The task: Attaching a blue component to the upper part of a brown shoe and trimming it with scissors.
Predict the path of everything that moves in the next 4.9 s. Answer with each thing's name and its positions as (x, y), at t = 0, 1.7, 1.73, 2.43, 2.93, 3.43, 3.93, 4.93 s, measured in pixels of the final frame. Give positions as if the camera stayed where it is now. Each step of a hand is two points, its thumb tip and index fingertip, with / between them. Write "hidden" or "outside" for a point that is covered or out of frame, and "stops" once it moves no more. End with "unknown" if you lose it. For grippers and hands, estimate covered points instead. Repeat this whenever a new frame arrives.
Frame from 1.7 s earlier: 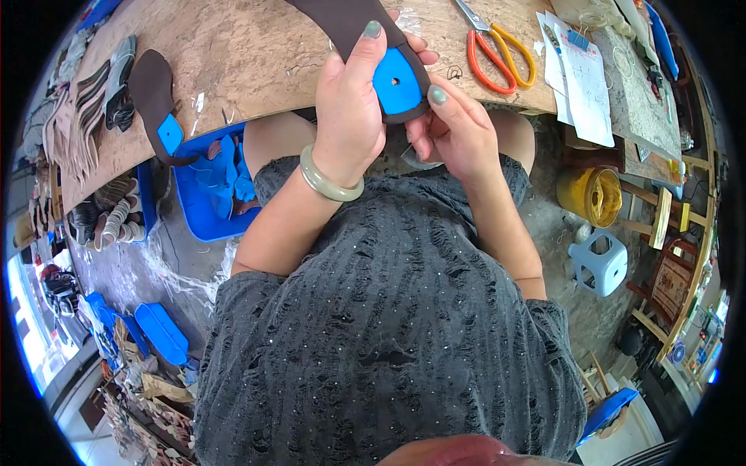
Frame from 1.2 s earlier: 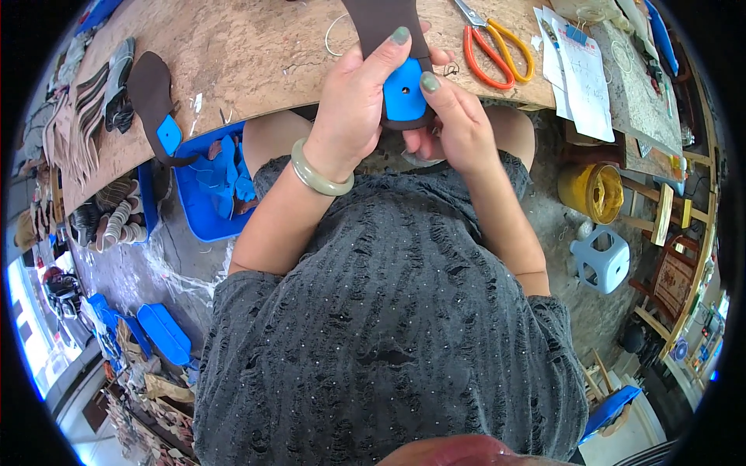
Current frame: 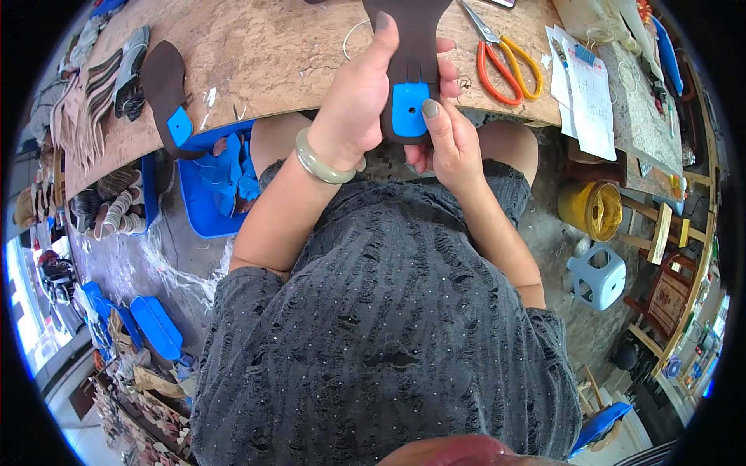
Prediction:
brown insole with blue heel patch: (410, 41) (441, 61) (442, 56) (429, 66) (433, 91) (431, 84) (414, 94) (347, 50)
left hand: (376, 17)/(444, 45) (413, 108)/(387, 53) (417, 113)/(392, 54) (411, 51)/(422, 39) (405, 66)/(437, 54) (415, 67)/(430, 48) (389, 55)/(413, 45) (391, 97)/(408, 81)
right hand: (433, 100)/(410, 119) (422, 84)/(428, 43) (427, 76)/(429, 42) (440, 83)/(440, 51) (483, 76)/(433, 57) (499, 59)/(432, 45) (456, 73)/(407, 72) (401, 125)/(400, 80)

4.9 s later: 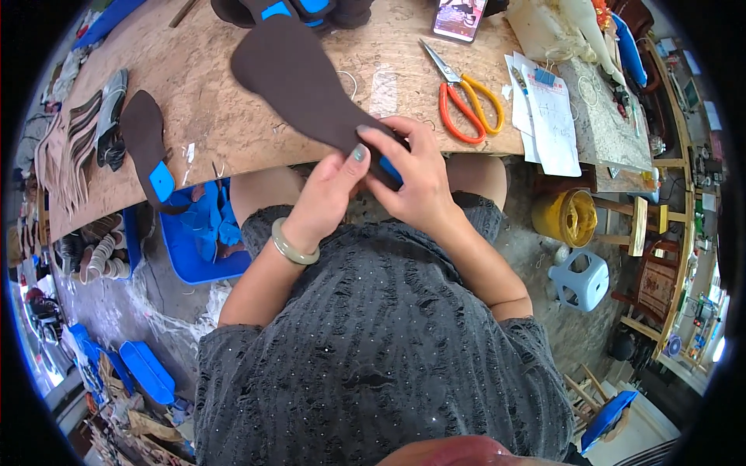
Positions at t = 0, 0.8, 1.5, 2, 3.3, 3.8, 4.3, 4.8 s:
brown insole with blue heel patch: (317, 103) (291, 175) (292, 181) (304, 173) (303, 169) (260, 110) outside outside
scissors with orange and yellow handles: (459, 89) (456, 87) (525, 68) (437, 60) (462, 80) (457, 85) stops
left hand: (360, 149)/(375, 126) (329, 165)/(311, 137) (319, 170)/(335, 181) (331, 163)/(350, 174) (331, 161)/(347, 180) (294, 135)/(312, 156) (195, 178)/(196, 168) (165, 166)/(141, 167)
right hand: (371, 171)/(368, 130) (438, 99)/(470, 62) (529, 94)/(519, 58) (435, 53)/(437, 15) (465, 73)/(457, 65) (354, 160)/(324, 110) outside outside

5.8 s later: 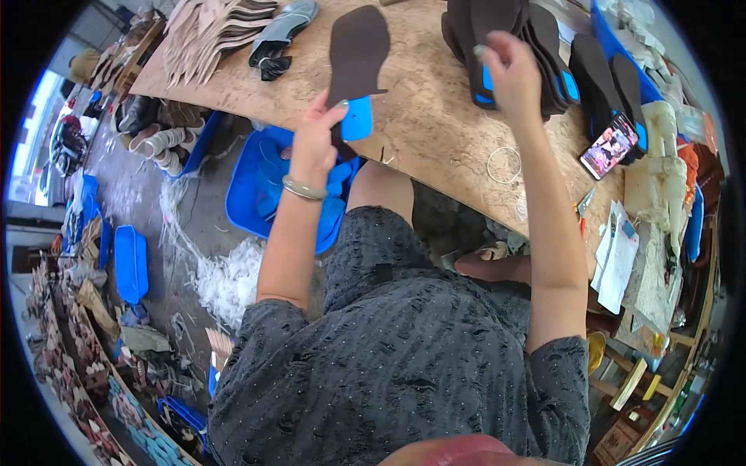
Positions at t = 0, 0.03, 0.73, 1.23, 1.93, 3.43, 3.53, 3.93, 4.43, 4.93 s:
brown insole with blue heel patch: (356, 72) (358, 69) (484, 157) (512, 196) (536, 220) (546, 206) (541, 205) (538, 204) (506, 175) (508, 174)
left hand: (346, 108)/(346, 84) (350, 109)/(350, 83) (475, 149)/(468, 134) (508, 217)/(525, 209) (525, 237)/(526, 215) (542, 205)/(545, 194) (540, 203)/(541, 194) (538, 204)/(533, 189) (522, 194)/(528, 191) (526, 194)/(527, 191)
right hand: (480, 54)/(491, 40) (460, 64)/(469, 51) (501, 149)/(501, 126) (525, 172)/(512, 156) (548, 242)/(548, 217) (572, 220)/(551, 209) (557, 217)/(539, 212) (544, 221)/(529, 221) (518, 243)/(511, 214) (537, 243)/(530, 218)

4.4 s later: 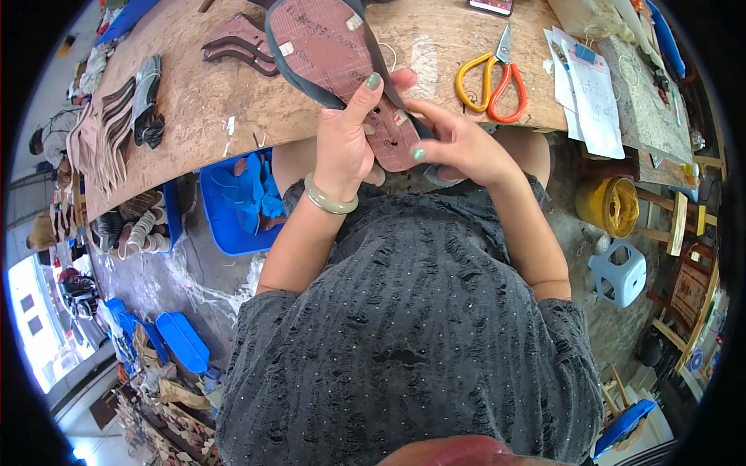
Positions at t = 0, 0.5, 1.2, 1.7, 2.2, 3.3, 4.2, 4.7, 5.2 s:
brown insole with blue heel patch: (347, 76) (338, 75) (296, 81) (288, 87) (281, 95) (355, 122) (398, 126) stops
left hand: (377, 81)/(390, 72) (375, 79)/(382, 74) (336, 74)/(340, 63) (335, 76)/(340, 67) (344, 83)/(351, 76) (426, 98)/(415, 88) (408, 66)/(423, 66) (377, 55)/(408, 49) (383, 68)/(402, 53)
right hand: (415, 134)/(399, 106) (437, 121)/(417, 98) (411, 127)/(400, 117) (411, 127)/(403, 118) (403, 129)/(398, 122) (483, 31)/(474, 19) (447, 54)/(436, 38) (422, 82)/(414, 69) (432, 73)/(417, 61)

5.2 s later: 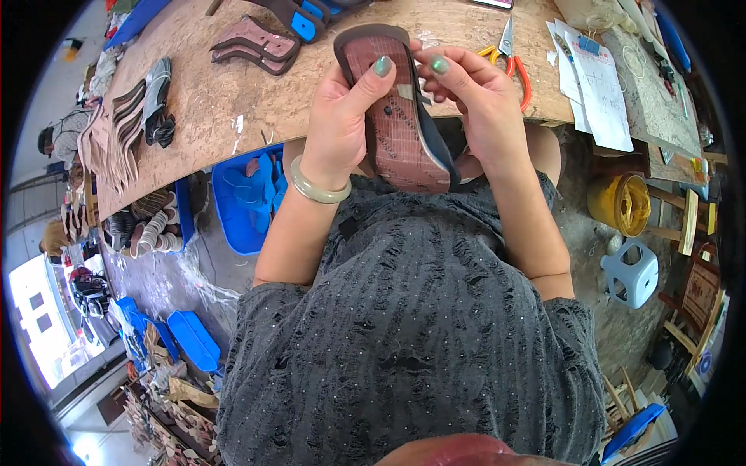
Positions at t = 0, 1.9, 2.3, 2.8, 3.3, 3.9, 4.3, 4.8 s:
brown insole with blue heel patch: (396, 116) (380, 147) (379, 140) (384, 132) (385, 133) (385, 137) (387, 134) (372, 140)
left hand: (382, 60)/(401, 46) (410, 140)/(417, 118) (402, 115)/(411, 100) (373, 85)/(392, 71) (354, 85)/(389, 72) (382, 91)/(394, 83) (381, 91)/(384, 82) (363, 98)/(370, 83)
right hand: (431, 64)/(417, 53) (452, 103)/(443, 91) (447, 93)/(438, 81) (419, 94)/(413, 81) (407, 108)/(402, 97) (400, 106)/(396, 98) (416, 89)/(402, 74) (498, 76)/(521, 48)

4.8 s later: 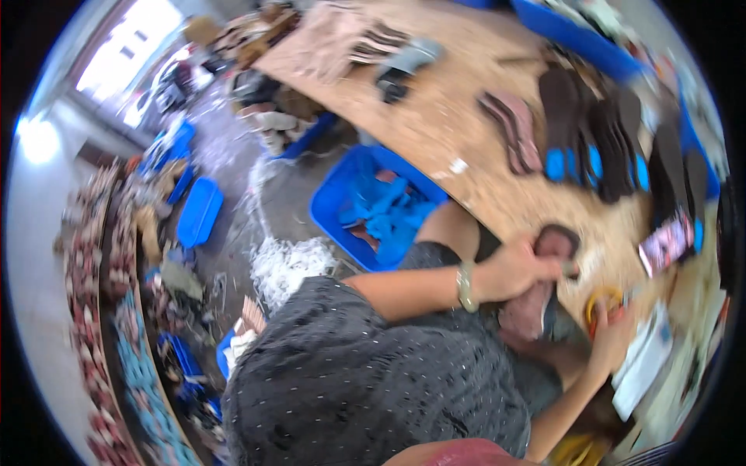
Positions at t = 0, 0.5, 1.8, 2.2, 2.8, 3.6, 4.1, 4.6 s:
brown insole with blue heel patch: (539, 285) (530, 284) (540, 286) (538, 303) (537, 341) (544, 313) (535, 305) (539, 312)
scissors with orange and yellow handles: (611, 305) (617, 288) (550, 356) (557, 366) (548, 391) (625, 303) (628, 309) (628, 309)
left hand: (562, 262)/(567, 254) (553, 275)/(560, 253) (558, 295)/(557, 276) (551, 313)/(556, 297) (539, 350)/(551, 344) (556, 285)/(560, 273) (553, 287)/(559, 275) (553, 299)/(556, 292)
right hand: (604, 302)/(630, 295) (605, 297)/(631, 284) (502, 393)/(544, 335) (503, 402)/(546, 345) (493, 428)/(533, 370) (609, 313)/(624, 302) (546, 305)/(546, 304) (560, 311)/(549, 310)

